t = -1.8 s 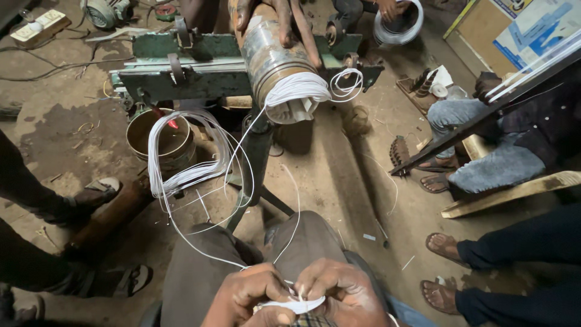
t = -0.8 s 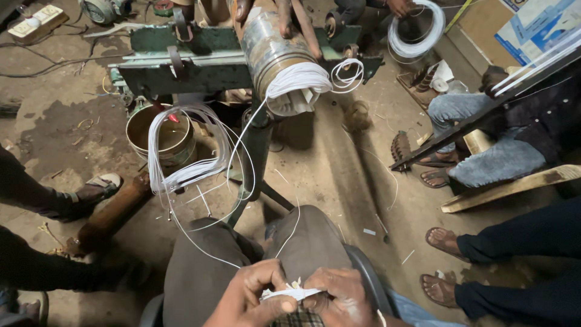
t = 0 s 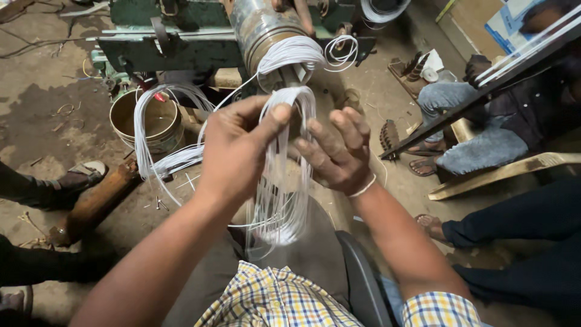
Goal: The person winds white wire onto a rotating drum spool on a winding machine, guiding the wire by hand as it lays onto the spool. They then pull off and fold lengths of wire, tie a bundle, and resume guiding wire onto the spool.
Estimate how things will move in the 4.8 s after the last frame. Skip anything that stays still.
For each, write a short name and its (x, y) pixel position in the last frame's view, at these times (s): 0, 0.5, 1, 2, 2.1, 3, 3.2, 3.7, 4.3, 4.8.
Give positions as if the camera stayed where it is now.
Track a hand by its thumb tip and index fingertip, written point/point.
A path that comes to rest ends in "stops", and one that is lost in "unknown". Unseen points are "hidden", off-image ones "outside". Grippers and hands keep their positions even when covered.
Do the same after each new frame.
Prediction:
long white wire coil: (283, 168) (313, 197) (313, 204) (303, 192) (305, 191) (305, 185) (308, 186) (305, 188) (301, 192) (301, 193)
left hand: (285, 112)/(293, 109) (254, 141)/(276, 109) (287, 146)/(283, 103) (277, 143)/(274, 102) (279, 142)/(276, 100) (278, 153)/(285, 102) (281, 157)/(280, 102) (269, 151)/(273, 102) (273, 151)/(272, 111) (265, 154)/(266, 105)
right hand: (296, 155)/(298, 140) (309, 159)/(306, 131) (314, 145)/(312, 112) (296, 124)/(297, 92) (301, 133)/(299, 96) (305, 135)/(300, 94) (306, 135)/(299, 96) (311, 145)/(302, 111) (305, 145)/(302, 108) (302, 142)/(296, 107)

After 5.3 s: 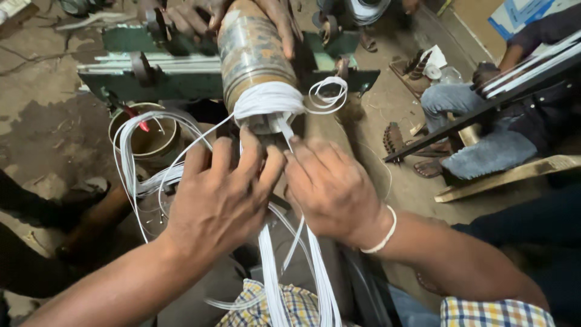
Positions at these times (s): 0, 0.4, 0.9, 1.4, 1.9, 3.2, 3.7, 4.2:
left hand: (259, 187)/(264, 147) (264, 196)/(258, 151) (256, 192)/(256, 151) (258, 181)/(255, 145) (256, 199)/(251, 167) (245, 193)/(244, 156) (255, 220)/(248, 187) (269, 185)/(250, 146)
right hand: (294, 185)/(290, 150) (290, 183)/(288, 148) (294, 181)/(291, 144) (299, 192)/(294, 152) (295, 192)/(293, 159) (299, 182)/(295, 171) (315, 204)/(303, 169) (310, 181)/(298, 145)

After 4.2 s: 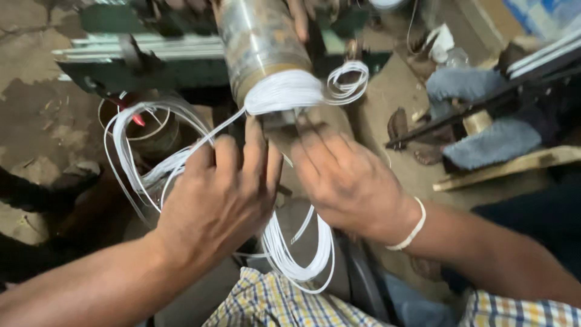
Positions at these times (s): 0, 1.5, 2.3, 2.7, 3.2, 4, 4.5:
long white wire coil: (295, 232) (291, 231) (284, 216) (284, 217) (283, 214) (294, 206) (282, 165)
left hand: (270, 183)/(250, 141) (241, 213)/(244, 169) (244, 184)/(250, 139) (254, 207)/(262, 156) (236, 202)/(259, 157) (250, 189)/(258, 146) (252, 201)/(268, 160)
right hand: (313, 178)/(302, 141) (321, 200)/(307, 169) (298, 184)/(295, 159) (321, 225)/(310, 185) (318, 210)/(307, 182) (302, 180)/(296, 155) (312, 189)/(301, 163)

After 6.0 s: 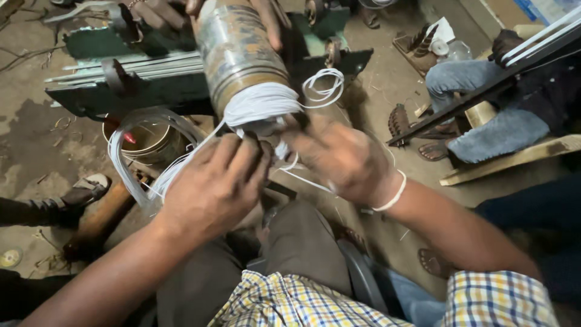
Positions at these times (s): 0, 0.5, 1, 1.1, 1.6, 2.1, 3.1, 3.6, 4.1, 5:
long white wire coil: (277, 145) (272, 138) (266, 136) (264, 136) (255, 155) (244, 141) (250, 149) (250, 149) (250, 149) (243, 143)
left hand: (251, 180)/(262, 144) (284, 173)/(291, 151) (278, 158)/(273, 154) (275, 158)/(268, 156) (255, 169)/(249, 147) (233, 158)/(245, 140) (242, 203)/(262, 179) (244, 192)/(251, 199) (251, 180)/(253, 155) (224, 164)/(203, 151)
right hand: (310, 156)/(291, 131) (295, 128)/(292, 135) (284, 121)/(282, 121) (287, 127)/(282, 126) (283, 158)/(275, 136) (276, 155)/(260, 138) (282, 212)/(267, 192) (288, 198)/(280, 186) (275, 188)/(260, 174) (260, 151)/(258, 136)

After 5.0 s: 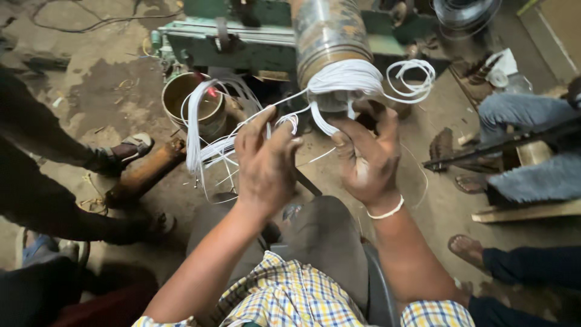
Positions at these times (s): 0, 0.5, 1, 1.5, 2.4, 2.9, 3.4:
long white wire coil: (327, 123) (331, 123) (332, 121) (309, 129) (206, 157) stops
thin white wedge strip: hidden hidden hidden hidden hidden (166, 303) (282, 326)
left hand: (298, 140)/(289, 123) (183, 22)/(183, 9) (164, 40)/(173, 28) (141, 42)/(155, 32) outside (113, 287)/(112, 270) (202, 271)/(205, 276)
right hand: (335, 134)/(336, 121) (336, 132)/(339, 121) (341, 130)/(346, 120) (319, 143)/(327, 130) (341, 175)/(358, 146) outside/(196, 279) (184, 326)/(201, 289)

